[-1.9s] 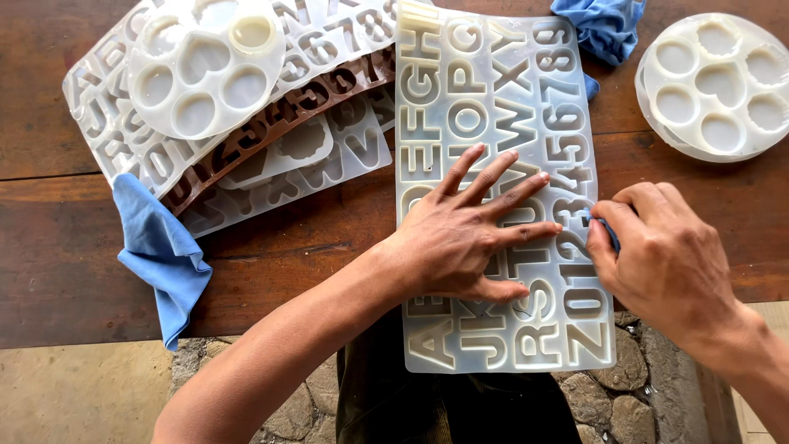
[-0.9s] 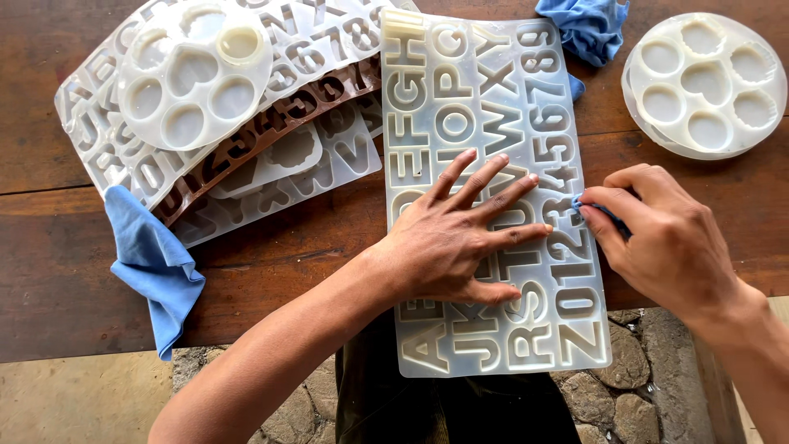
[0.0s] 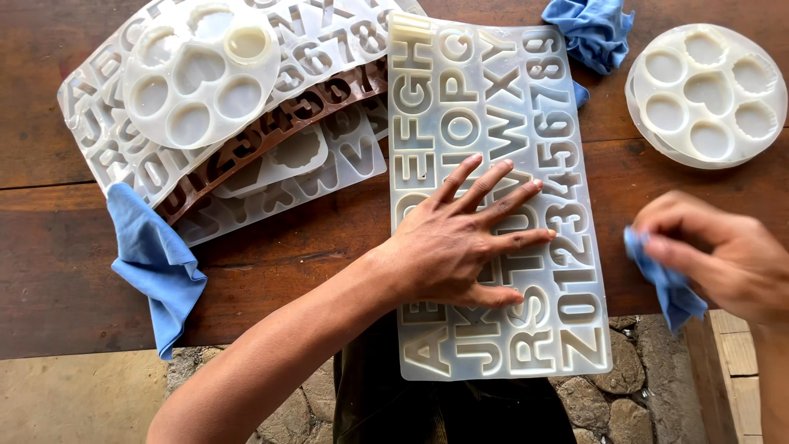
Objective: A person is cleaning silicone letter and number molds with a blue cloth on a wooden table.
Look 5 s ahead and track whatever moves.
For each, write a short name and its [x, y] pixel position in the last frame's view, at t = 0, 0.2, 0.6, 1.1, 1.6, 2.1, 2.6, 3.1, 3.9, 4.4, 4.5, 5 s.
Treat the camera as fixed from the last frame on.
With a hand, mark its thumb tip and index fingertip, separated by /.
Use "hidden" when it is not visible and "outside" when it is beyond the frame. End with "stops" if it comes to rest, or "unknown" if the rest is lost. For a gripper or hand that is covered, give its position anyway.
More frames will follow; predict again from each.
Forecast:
blue cloth: [662, 274] [642, 234] [575, 220] [573, 214] [598, 219] [626, 224] [552, 232] [602, 244] [520, 36] stops
blue cloth: [157, 265] [157, 265] [157, 265] [157, 265] [157, 265] [157, 265] [157, 265] [157, 265] [157, 265] [141, 264] [105, 252] [422, 151]
left hand: [523, 306]/[557, 234] [525, 305]/[560, 231] [523, 303]/[555, 228] [524, 301]/[554, 231] [522, 303]/[553, 236] [522, 302]/[554, 239] [522, 302]/[539, 233] [522, 306]/[522, 199] [190, 188]/[144, 168] [83, 217]/[79, 209] [11, 218]/[3, 206] [356, 78]/[367, 66]
right hand: [652, 249]/[639, 246] [598, 211]/[606, 197] [562, 209]/[568, 212] [546, 213]/[570, 177] [556, 232]/[554, 226] [606, 213]/[621, 195] [569, 237]/[553, 219] [579, 266]/[578, 237] [583, 98]/[590, 50] [579, 98]/[580, 63] [572, 99]/[575, 63] [475, 158]/[448, 104]

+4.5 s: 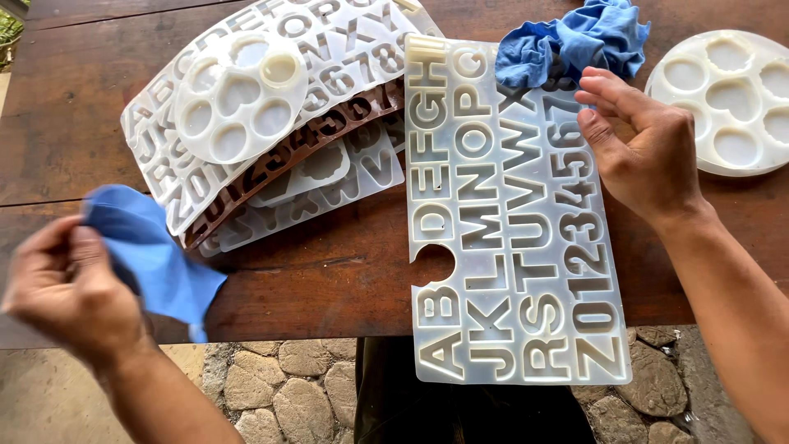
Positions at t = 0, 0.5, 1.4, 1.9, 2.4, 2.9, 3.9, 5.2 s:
translucent alphabet and number mold with a notch: [508, 212] [508, 212] [508, 212] [508, 212] [508, 212] [508, 212] [508, 212] [520, 199]
blue cloth: [154, 257] [430, 166] [442, 146] [438, 140] [304, 78] [389, 113] [289, 101] [305, 112]
blue cloth: hidden hidden hidden hidden hidden hidden [603, 16] [629, 20]
left hand: [81, 226]/[75, 217] [371, 101]/[381, 90] [436, 158]/[445, 107] [424, 146]/[436, 108] [246, 64]/[239, 27] [380, 112]/[381, 78] [203, 75]/[200, 41] [467, 178]/[460, 111]
right hand: [580, 113]/[581, 78] [479, 171]/[459, 121] [463, 116]/[452, 126] [460, 117]/[444, 121] [542, 71]/[551, 25] [512, 64]/[513, 58] [596, 23]/[596, 7] [654, 16]/[640, 26]

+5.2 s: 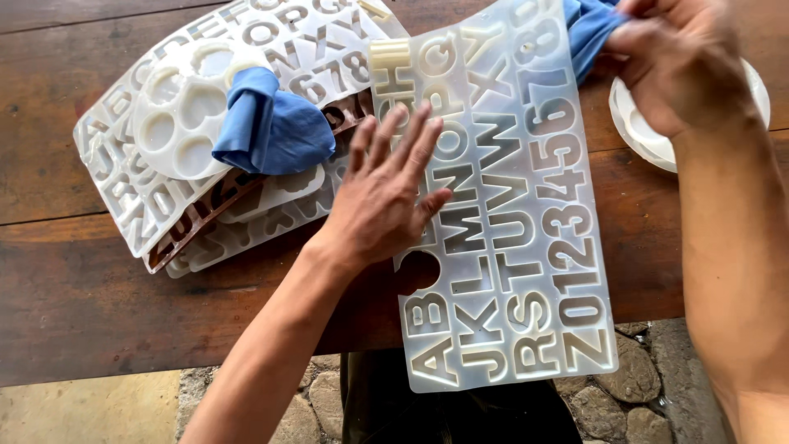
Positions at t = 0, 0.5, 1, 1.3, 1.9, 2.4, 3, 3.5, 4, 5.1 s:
blue cloth: [592, 31] [687, 155] [784, 281] [602, 252] [649, 245] [609, 265] [594, 210] [566, 199] [573, 203] [580, 176]
left hand: [443, 187]/[433, 121] [441, 192]/[435, 136] [479, 215]/[477, 158] [508, 245]/[521, 170] [533, 285]/[527, 199] [558, 316]/[536, 185] [543, 318]/[540, 231] [543, 313]/[537, 231] stops

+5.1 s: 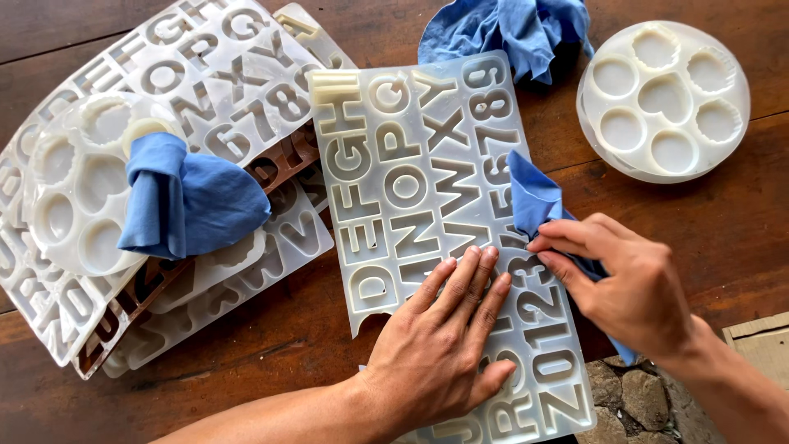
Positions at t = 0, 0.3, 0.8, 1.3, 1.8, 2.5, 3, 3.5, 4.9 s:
translucent alphabet and number mold with a notch: [446, 252] [446, 252] [446, 252] [446, 252] [446, 252] [445, 254] [438, 249] [408, 279] [399, 239]
blue cloth: [545, 210] [600, 214] [536, 174] [592, 192] [556, 201] [565, 260] [591, 306] [565, 305] [588, 211]
left hand: [516, 367]/[507, 276] [516, 366]/[507, 276] [517, 369]/[508, 278] [516, 368]/[508, 277] [515, 367]/[508, 277] [348, 292]/[318, 231] [257, 273]/[265, 232] [320, 300]/[336, 249] [487, 392]/[484, 309]
right hand: [536, 263]/[540, 231] [624, 175]/[655, 152] [538, 217]/[529, 186] [597, 194]/[614, 165] [544, 235]/[551, 195] [541, 213]/[549, 206] [551, 224]/[527, 182] [527, 240]/[503, 214] [602, 207]/[607, 185]

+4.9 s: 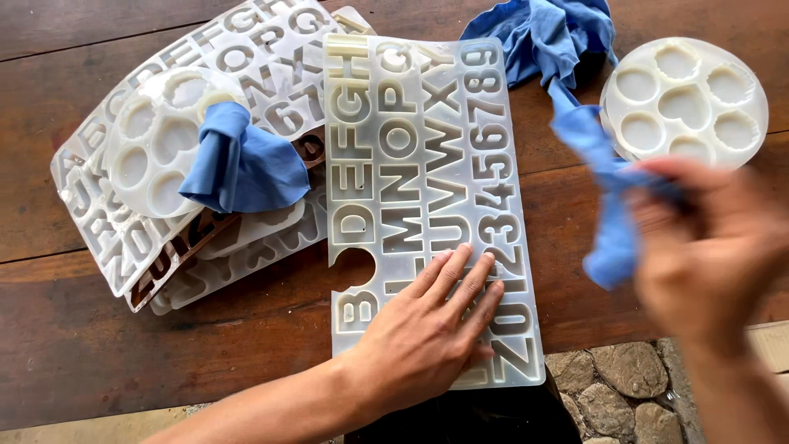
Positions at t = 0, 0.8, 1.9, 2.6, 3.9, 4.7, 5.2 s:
blue cloth: [607, 191] [456, 203] [482, 196] [497, 203] [486, 197] [566, 214] [535, 253]
left hand: [500, 356]/[503, 282] [523, 392]/[529, 298] stops
right hand: [620, 187]/[625, 167] [511, 255]/[492, 241] [514, 252]/[503, 217] [522, 269]/[518, 203] [510, 235]/[509, 213] [588, 220]/[579, 192] [519, 233]/[530, 243]

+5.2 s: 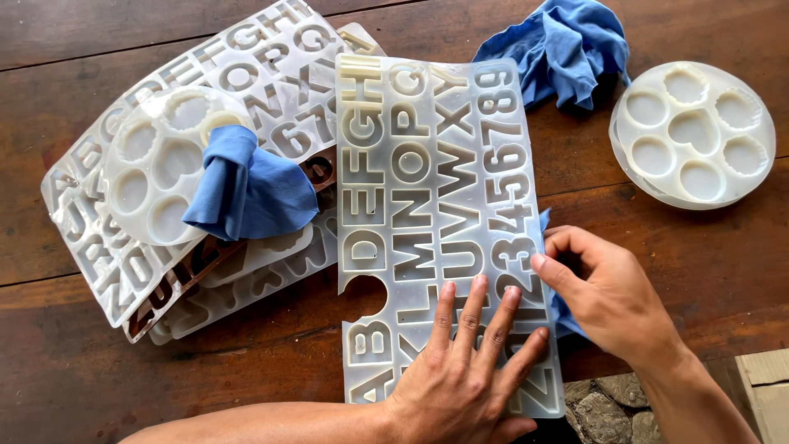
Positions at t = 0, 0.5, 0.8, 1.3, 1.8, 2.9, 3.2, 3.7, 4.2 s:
blue cloth: [561, 290] [561, 290] [561, 290] [594, 299] [578, 246] [531, 255] [518, 259] [527, 258] [525, 263]
left hand: [540, 429]/[546, 330] [536, 431]/[546, 326] [539, 429]/[534, 323] [532, 439]/[535, 328] [537, 403]/[537, 333] outside/[515, 303] [535, 442]/[511, 305] stops
right hand: [533, 259]/[544, 270] [553, 273]/[581, 257] [556, 284]/[573, 260] [589, 285]/[590, 245] [560, 265]/[557, 240] [518, 287]/[501, 264] [526, 309]/[500, 277] [523, 286]/[513, 243] [543, 274]/[529, 271]

